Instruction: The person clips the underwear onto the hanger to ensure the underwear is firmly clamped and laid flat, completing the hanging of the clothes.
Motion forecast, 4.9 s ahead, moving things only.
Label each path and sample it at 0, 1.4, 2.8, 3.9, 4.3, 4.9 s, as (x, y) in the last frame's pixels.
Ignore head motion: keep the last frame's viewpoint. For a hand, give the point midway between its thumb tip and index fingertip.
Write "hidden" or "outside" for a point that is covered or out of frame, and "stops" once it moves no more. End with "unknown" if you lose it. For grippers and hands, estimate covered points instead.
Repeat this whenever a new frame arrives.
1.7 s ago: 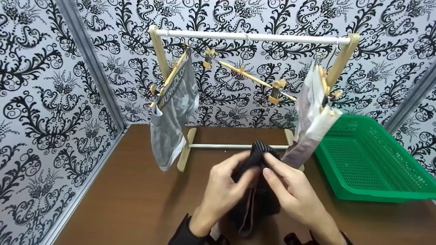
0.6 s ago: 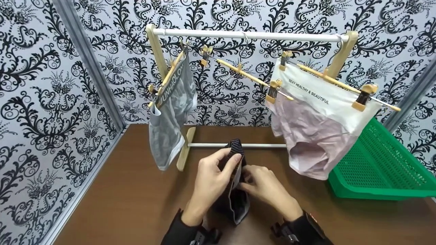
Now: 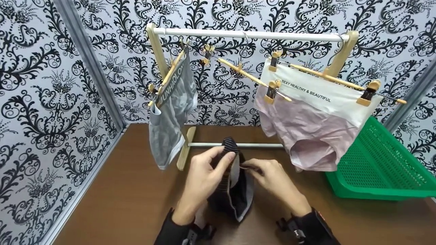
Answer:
black pinstriped boxer shorts: (233, 184) (247, 183) (247, 171) (251, 187) (242, 192) (243, 193)
left hand: (236, 155) (217, 207) (194, 143) (192, 143) (200, 150) (209, 161)
right hand: (247, 169) (286, 166) (307, 141) (318, 147) (291, 153) (283, 156)

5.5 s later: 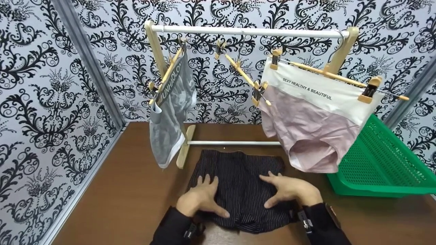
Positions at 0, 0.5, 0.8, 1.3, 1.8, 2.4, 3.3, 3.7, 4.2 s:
wooden clip hanger: (238, 68) (238, 68) (238, 68) (238, 68) (238, 68) (239, 70) (241, 68) (243, 91) (239, 118)
right hand: (263, 192) (263, 196) (263, 195) (268, 149) (261, 98) (263, 90) (266, 96) (272, 114) (275, 132)

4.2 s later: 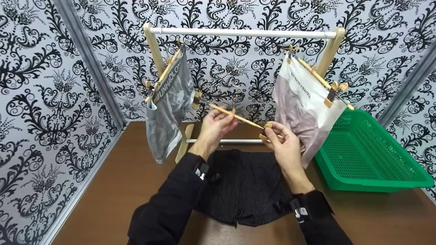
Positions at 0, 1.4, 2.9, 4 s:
wooden clip hanger: (235, 116) (242, 142) (237, 147) (237, 147)
left hand: (231, 113) (208, 145) (207, 152) (203, 152)
right hand: (269, 129) (273, 141) (267, 150) (239, 147)

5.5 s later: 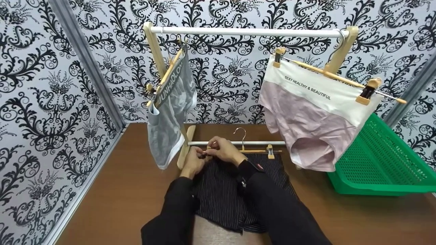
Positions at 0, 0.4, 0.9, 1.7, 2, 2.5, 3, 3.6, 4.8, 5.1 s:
black pinstriped boxer shorts: (234, 191) (234, 191) (234, 191) (235, 192) (235, 192) (234, 192) (236, 192) (240, 191) (247, 193) (248, 193)
left hand: (208, 157) (209, 158) (208, 157) (208, 157) (209, 158) (208, 159) (208, 157) (208, 156) (261, 155) (266, 158)
right hand: (209, 150) (207, 152) (209, 146) (210, 150) (210, 150) (208, 150) (213, 150) (239, 154) (280, 160) (278, 162)

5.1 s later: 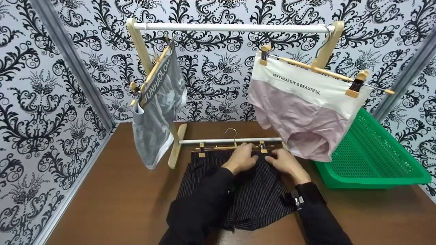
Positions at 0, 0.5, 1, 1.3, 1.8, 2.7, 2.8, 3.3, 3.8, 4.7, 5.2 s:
left hand: (257, 155) (263, 158) (265, 152) (262, 150) (263, 147) (265, 140) (265, 140) (264, 137) (263, 135) (264, 137) (263, 141)
right hand: (270, 159) (268, 159) (268, 154) (270, 151) (269, 152) (267, 150) (267, 150) (269, 149) (269, 151) (273, 146) (273, 147)

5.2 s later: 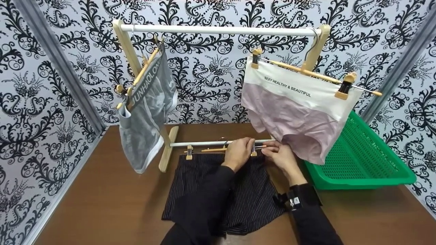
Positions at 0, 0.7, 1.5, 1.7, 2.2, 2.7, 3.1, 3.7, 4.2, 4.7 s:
black pinstriped boxer shorts: (237, 193) (228, 192) (228, 192) (228, 192) (228, 192) (228, 192) (224, 184) (231, 182) (235, 174) (235, 172)
wooden clip hanger: (223, 149) (222, 149) (222, 150) (222, 150) (222, 151) (222, 151) (214, 143) (221, 140) (229, 129) (227, 127)
left hand: (255, 143) (234, 144) (219, 154) (219, 155) (218, 153) (215, 152) (209, 148) (220, 140) (213, 127) (215, 120)
right hand: (265, 149) (260, 148) (251, 154) (249, 159) (248, 162) (248, 157) (255, 144) (246, 145) (252, 135) (244, 140)

